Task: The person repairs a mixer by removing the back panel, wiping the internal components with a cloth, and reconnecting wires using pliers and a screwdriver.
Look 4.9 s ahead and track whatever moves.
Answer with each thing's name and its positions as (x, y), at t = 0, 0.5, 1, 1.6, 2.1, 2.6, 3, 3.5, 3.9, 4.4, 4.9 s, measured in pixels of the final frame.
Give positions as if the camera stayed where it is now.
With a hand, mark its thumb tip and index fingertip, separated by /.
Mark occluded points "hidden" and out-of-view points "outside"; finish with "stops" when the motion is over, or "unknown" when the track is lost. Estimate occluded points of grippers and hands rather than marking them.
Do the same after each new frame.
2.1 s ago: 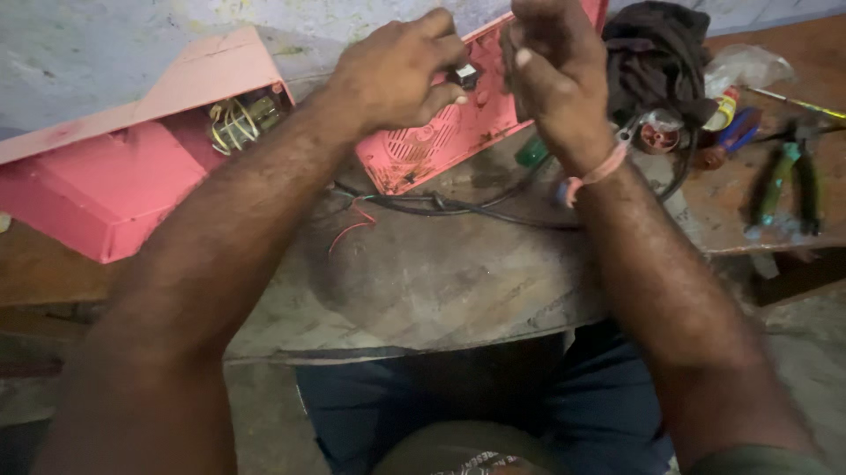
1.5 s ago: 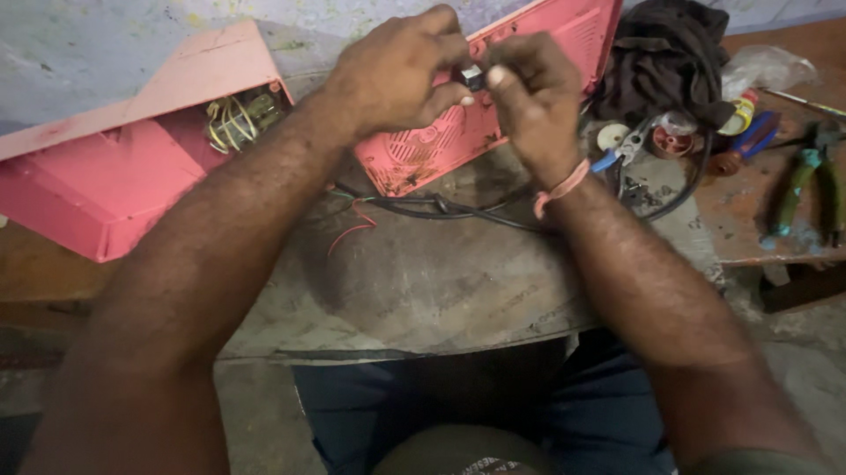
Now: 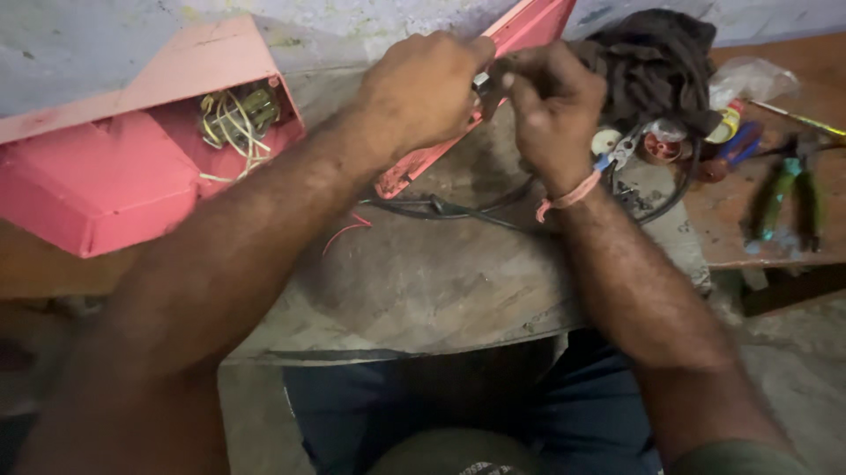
small brown sandpaper piece: (493, 90) (490, 96) (489, 98) (489, 93) (492, 92) (516, 67) (517, 80) (488, 66) (492, 65) (484, 88) (485, 81)
left hand: (468, 97)/(477, 61) (464, 101)/(475, 63) (464, 101)/(469, 67) (459, 104)/(468, 63) (460, 102)/(467, 64) (457, 103)/(466, 65) (443, 88)/(454, 53) (449, 93)/(451, 51) (446, 91)/(456, 55) (455, 86)/(461, 61) (452, 92)/(458, 63)
right hand: (510, 72)/(513, 64) (508, 88)/(507, 79) (507, 89)/(508, 81) (510, 82)/(508, 77) (511, 83)/(505, 73) (548, 64)/(560, 61) (540, 73)/(554, 31) (480, 97)/(486, 83) (483, 90)/(491, 81) (496, 81)/(498, 78) (497, 77)/(491, 76)

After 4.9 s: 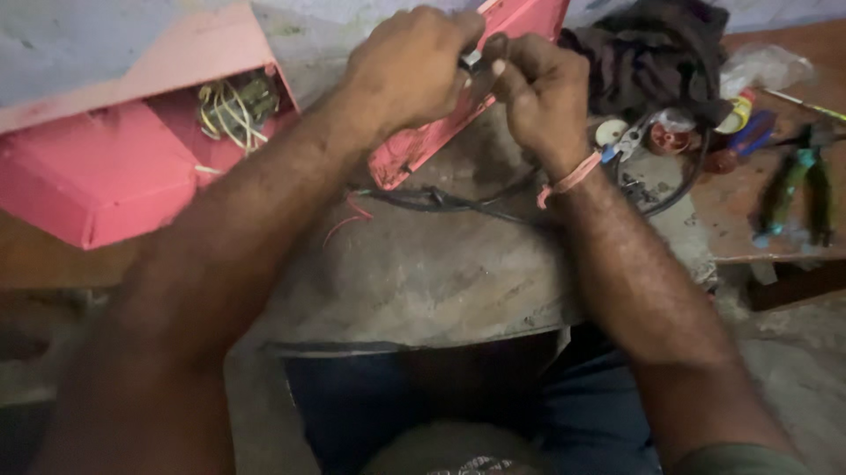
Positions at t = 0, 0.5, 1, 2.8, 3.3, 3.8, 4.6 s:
pink vented mixer base panel: (468, 90) (469, 89) (471, 88) hidden hidden (433, 68) (436, 85)
small brown sandpaper piece: (488, 66) (491, 65) (514, 52) (533, 56) (492, 84) (549, 49) (491, 93)
right hand: (500, 62)/(494, 61) (504, 64)/(497, 58) (526, 46)/(524, 38) (540, 52)/(549, 59) (514, 79)/(509, 65) (555, 50)/(558, 56) (497, 104)/(508, 101)

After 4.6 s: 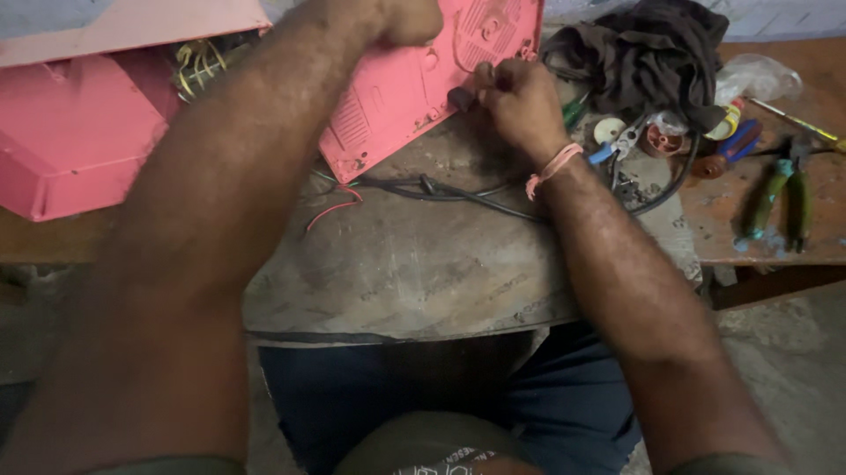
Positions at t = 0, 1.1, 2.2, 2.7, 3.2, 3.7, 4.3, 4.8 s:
pink vented mixer base panel: (426, 69) (473, 18) (461, 11) (458, 12) (449, 15) (458, 14) (452, 13) (446, 9)
small brown sandpaper piece: (481, 82) (544, 15) (513, 32) (525, 23) outside (576, 12) (546, 19) (556, 49)
left hand: (420, 39)/(406, 29) (442, 27)/outside (424, 53)/(402, 4) (424, 55)/(409, 33) (412, 64)/(395, 37) (413, 73)/(399, 48) (411, 75)/(392, 58) (404, 78)/(385, 62)
right hand: (486, 94)/(497, 92) (552, 31)/(548, 13) (524, 54)/(505, 41) (536, 41)/(535, 54) (604, 2)/outside (573, 13)/(569, 7) (541, 45)/(529, 29) (546, 50)/(544, 45)

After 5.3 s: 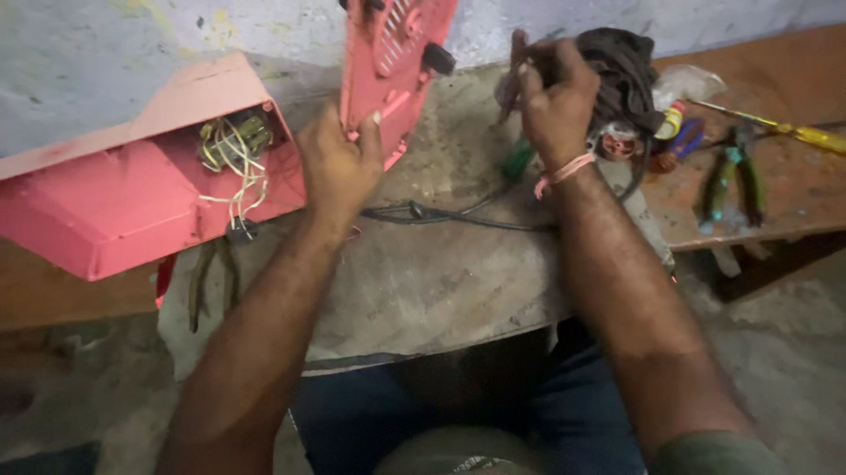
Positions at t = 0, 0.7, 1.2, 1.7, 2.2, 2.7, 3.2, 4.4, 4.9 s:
pink vented mixer base panel: (393, 59) (380, 67) (436, 68) (438, 57) (425, 60) (447, 60) (437, 63) (390, 91) (413, 59)
dark brown cloth rag: (615, 79) (615, 79) (565, 81) (517, 116) (489, 113) (507, 113) (543, 108) (512, 86) (525, 115)
small brown sandpaper piece: (513, 74) (754, 104) stops
left hand: (375, 113)/(352, 123) (376, 107)/(363, 104) (419, 121)/(407, 115) (413, 124)/(404, 117) (412, 117)/(400, 116) (427, 122)/(412, 125) (419, 121)/(410, 112) outside outside
right hand: (528, 67)/(535, 60) (583, 124)/(597, 108) (621, 36)/(634, 36) (472, 78)/(476, 53) (526, 68)/(535, 59) (464, 60)/(466, 46) (472, 92)/(458, 63) (423, 49)/(424, 4) (597, 87)/(607, 57)

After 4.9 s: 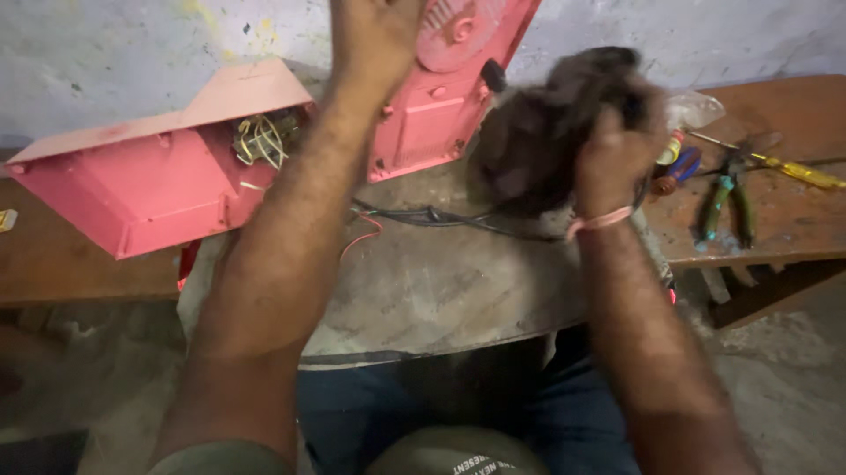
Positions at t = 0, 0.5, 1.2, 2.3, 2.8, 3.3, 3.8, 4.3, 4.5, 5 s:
pink vented mixer base panel: (439, 73) (461, 58) (402, 191) (448, 141) (446, 148) (450, 155) stops
dark brown cloth rag: (549, 132) (545, 152) (561, 145) (531, 155) (516, 154) (535, 147) (528, 151) (562, 141) (566, 128) (562, 135)
left hand: outside outside (322, 195)/(329, 174) (404, 202)/(400, 167) (405, 208)/(396, 162) (411, 204)/(405, 165) (409, 207)/(399, 157) (413, 206)/(394, 155) stops
right hand: (609, 110)/(620, 83) (586, 124)/(595, 109) (510, 166)/(514, 154) (429, 197)/(404, 182) (401, 176)/(387, 160) (421, 166)/(412, 152) (425, 180)/(403, 162) (477, 123)/(466, 115) (487, 121)/(480, 108) (480, 128)/(467, 115)

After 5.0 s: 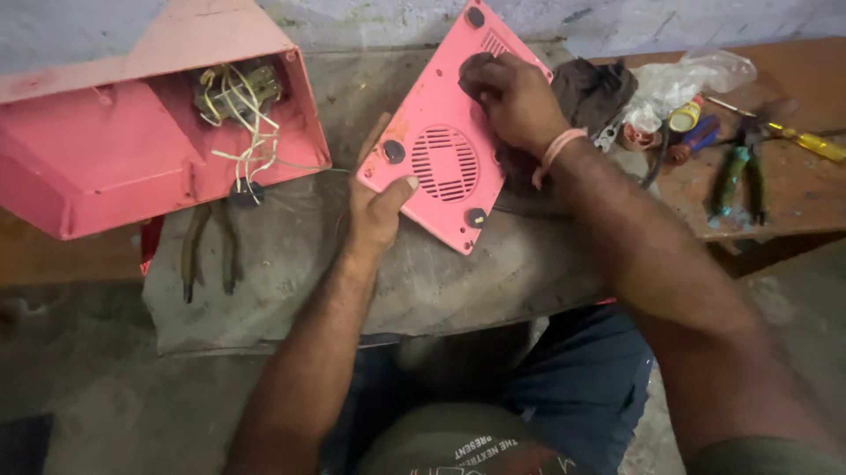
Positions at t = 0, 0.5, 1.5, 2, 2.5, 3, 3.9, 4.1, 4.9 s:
pink vented mixer base panel: (452, 127) (451, 133) (444, 139) (451, 122) (448, 135) (449, 131) (440, 129) stops
dark brown cloth rag: (575, 106) (580, 103) (545, 137) (536, 142) (553, 135) (558, 128) (548, 138) (546, 123) (561, 116)
left hand: (411, 182)/(390, 123) (409, 180)/(392, 129) (397, 178)/(380, 127) (393, 173)/(383, 132) (392, 170)/(393, 145) (397, 170)/(396, 144) (388, 167)/(385, 144) (393, 170)/(387, 143) (395, 171)/(391, 149)
right hand: (486, 94)/(473, 79) (495, 78)/(504, 81) (464, 226)/(435, 205) (427, 242)/(410, 215) (566, 161)/(544, 152) (530, 186)/(513, 188) (492, 215)/(483, 215) (490, 199)/(475, 186) (509, 189)/(490, 178)

